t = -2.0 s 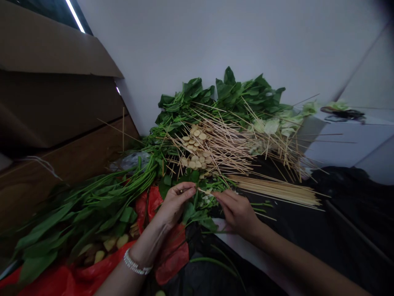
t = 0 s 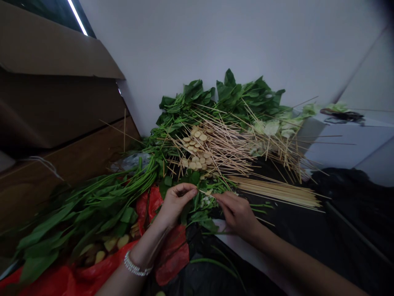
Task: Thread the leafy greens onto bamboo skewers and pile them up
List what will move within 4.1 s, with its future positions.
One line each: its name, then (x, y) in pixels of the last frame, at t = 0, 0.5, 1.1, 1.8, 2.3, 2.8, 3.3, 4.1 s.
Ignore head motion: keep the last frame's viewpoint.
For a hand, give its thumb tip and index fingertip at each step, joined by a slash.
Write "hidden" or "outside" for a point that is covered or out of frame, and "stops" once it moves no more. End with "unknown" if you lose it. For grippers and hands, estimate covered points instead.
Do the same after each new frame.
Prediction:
bamboo skewer: (235, 207) (234, 208) (249, 176) (237, 202) (235, 203) (235, 205) (235, 205) (235, 209)
leafy green sprig: (187, 209) (198, 209) (222, 188) (205, 207) stops
leafy green sprig: hidden hidden (200, 206) (195, 197) (189, 203) (188, 203) (187, 203) (191, 205)
left hand: (198, 191)/(195, 190) (201, 193)/(202, 191) (209, 208)/(214, 205) (199, 192)/(202, 186) (196, 189)/(196, 187) (197, 190)/(196, 187) (196, 189)/(194, 186) (200, 193)/(198, 191)
right hand: (220, 202)/(210, 198) (222, 199)/(212, 197) (241, 177)/(236, 177) (223, 197)/(214, 196) (222, 199)/(212, 195) (221, 199)/(211, 196) (221, 199)/(212, 196) (219, 203)/(209, 201)

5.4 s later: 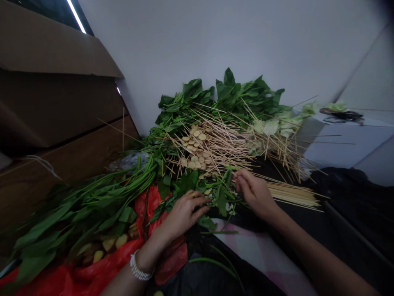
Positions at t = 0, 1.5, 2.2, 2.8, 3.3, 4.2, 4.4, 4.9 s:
bamboo skewer: (247, 180) (227, 210) (234, 206) (234, 206) (237, 207) (240, 199) stops
leafy green sprig: (201, 210) (196, 212) (197, 213) (197, 213) (197, 213) (201, 207) (204, 207) (209, 205)
broad green leaf with stem: hidden hidden hidden hidden hidden (190, 185) (190, 185) (191, 206)
left hand: (209, 207)/(214, 202) (196, 187)/(197, 183) (197, 189)/(198, 183) (196, 187)/(198, 192) (198, 190)/(201, 192) (183, 179)/(187, 179) (185, 183)/(185, 181) (192, 187)/(188, 201)
right hand: (238, 179)/(234, 184) (216, 210)/(208, 210) (218, 199)/(210, 196) (218, 199)/(210, 196) (220, 200)/(210, 196) (226, 193)/(217, 188) (228, 189)/(220, 185) (227, 190)/(220, 185)

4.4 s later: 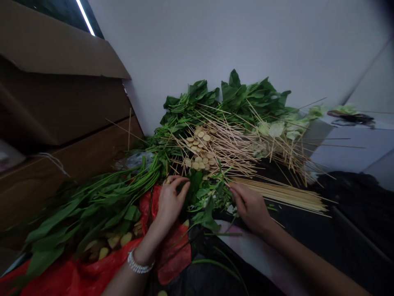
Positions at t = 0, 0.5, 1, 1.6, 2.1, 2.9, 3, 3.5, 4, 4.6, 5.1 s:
bamboo skewer: (246, 200) (247, 199) (247, 199) (246, 198) (241, 202) (241, 207) (241, 207) (241, 208) (242, 209) (240, 214) (243, 217)
leafy green sprig: (209, 208) (214, 206) (219, 198) hidden hidden hidden hidden hidden hidden hidden hidden
broad green leaf with stem: (195, 186) (196, 206) (199, 204) (195, 205) (194, 201) (192, 203) (192, 203) (188, 208) (189, 207) (194, 209) (193, 213)
left hand: (189, 183)/(190, 182) (196, 188)/(193, 201) (206, 201)/(206, 194) (196, 187)/(200, 187) (199, 191)/(198, 184) (199, 190)/(197, 187) (200, 190)/(197, 188) (200, 193)/(197, 191) (203, 197)/(200, 194) (206, 199)/(212, 197) (210, 202)/(216, 203)
right hand: (233, 191)/(225, 187) (232, 191)/(225, 187) (233, 189)/(227, 185) (232, 191)/(225, 188) (226, 199)/(219, 197) (224, 202)/(216, 198) (224, 202)/(215, 198) (224, 204)/(214, 197) (225, 205)/(214, 199) (221, 206)/(212, 207) (222, 210)/(213, 210)

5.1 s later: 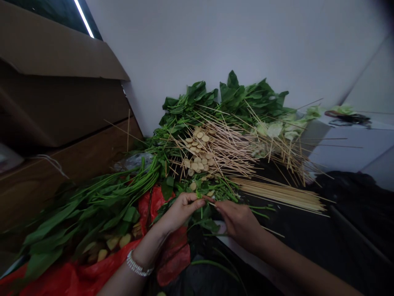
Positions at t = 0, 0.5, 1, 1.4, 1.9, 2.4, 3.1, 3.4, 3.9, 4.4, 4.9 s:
bamboo skewer: (241, 217) (247, 198) (250, 190) (252, 189) (250, 192) (234, 210) (234, 211) stops
broad green leaf with stem: (192, 214) (198, 192) (206, 175) (208, 172) (201, 181) (186, 214) (189, 211) (189, 211) (188, 212) (187, 214) (188, 215)
narrow green leaf with stem: hidden hidden (182, 198) (192, 208) (191, 217) (171, 224) (173, 225) (173, 225) (173, 226) (171, 228) (171, 229)
left hand: (209, 203)/(215, 204) (178, 182)/(178, 186) (182, 192)/(185, 188) (187, 187)/(184, 195) (195, 196)/(194, 197) (196, 189)/(195, 184) (197, 190)/(198, 187) (197, 189)/(198, 188) (197, 190)/(199, 190) (199, 191)/(196, 191) (201, 194)/(198, 194)
right hand: (221, 210)/(212, 211) (233, 192)/(227, 192) (239, 182)/(234, 184) (240, 180)/(234, 182) (235, 184)/(230, 187) (218, 204)/(212, 208) (218, 203)/(210, 205) (218, 203)/(210, 205) (218, 203)/(210, 206) (218, 204)/(212, 209) (217, 206)/(212, 213)

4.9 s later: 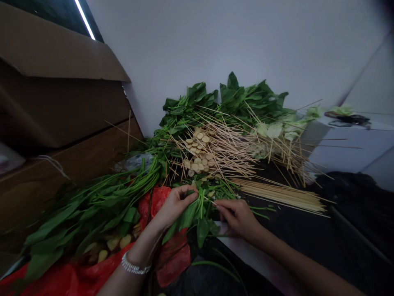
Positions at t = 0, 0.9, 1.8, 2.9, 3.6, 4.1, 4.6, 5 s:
bamboo skewer: (231, 212) (224, 215) (221, 206) (234, 194) (228, 203) (229, 204) (229, 207) (229, 208)
broad green leaf with stem: (188, 215) (189, 219) (196, 246) (181, 182) hidden hidden hidden hidden
leafy green sprig: hidden hidden hidden (161, 175) (185, 192) (186, 193) (190, 196) (192, 196)
left hand: (201, 195)/(198, 195) (198, 190)/(202, 198) (208, 206)/(214, 198) (164, 176)/(164, 170) (189, 185)/(188, 180) (191, 186)/(189, 183) (193, 188)/(193, 186) (194, 188)/(194, 184)
right hand: (217, 206)/(213, 213) (229, 195)/(226, 192) (219, 207)/(213, 208) (228, 194)/(224, 195) (222, 200)/(215, 200) (221, 201)/(214, 203) stops

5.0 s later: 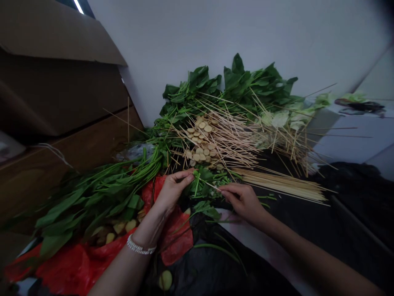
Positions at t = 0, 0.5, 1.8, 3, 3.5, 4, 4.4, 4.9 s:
bamboo skewer: (230, 196) (230, 199) (258, 177) (264, 174) (260, 174) (259, 176) (258, 175) (268, 170)
broad green leaf with stem: hidden hidden (215, 162) (221, 156) (219, 159) (217, 161) (216, 161) (219, 158)
folded green leaf: hidden hidden hidden (187, 174) (178, 187) (188, 191) stops
left hand: (196, 177)/(196, 173) (199, 178)/(206, 173) (169, 155)/(184, 161) (179, 158)/(176, 160) (173, 163)/(181, 165) (184, 179)/(177, 161) (223, 250)/(224, 248) (209, 221)/(212, 217)
right hand: (223, 191)/(215, 193) (221, 192)/(213, 195) (243, 171)/(238, 173) (247, 163)/(241, 168) (244, 166)/(238, 170) (243, 167)/(237, 172) (242, 167)/(236, 172) (252, 165)/(247, 171)

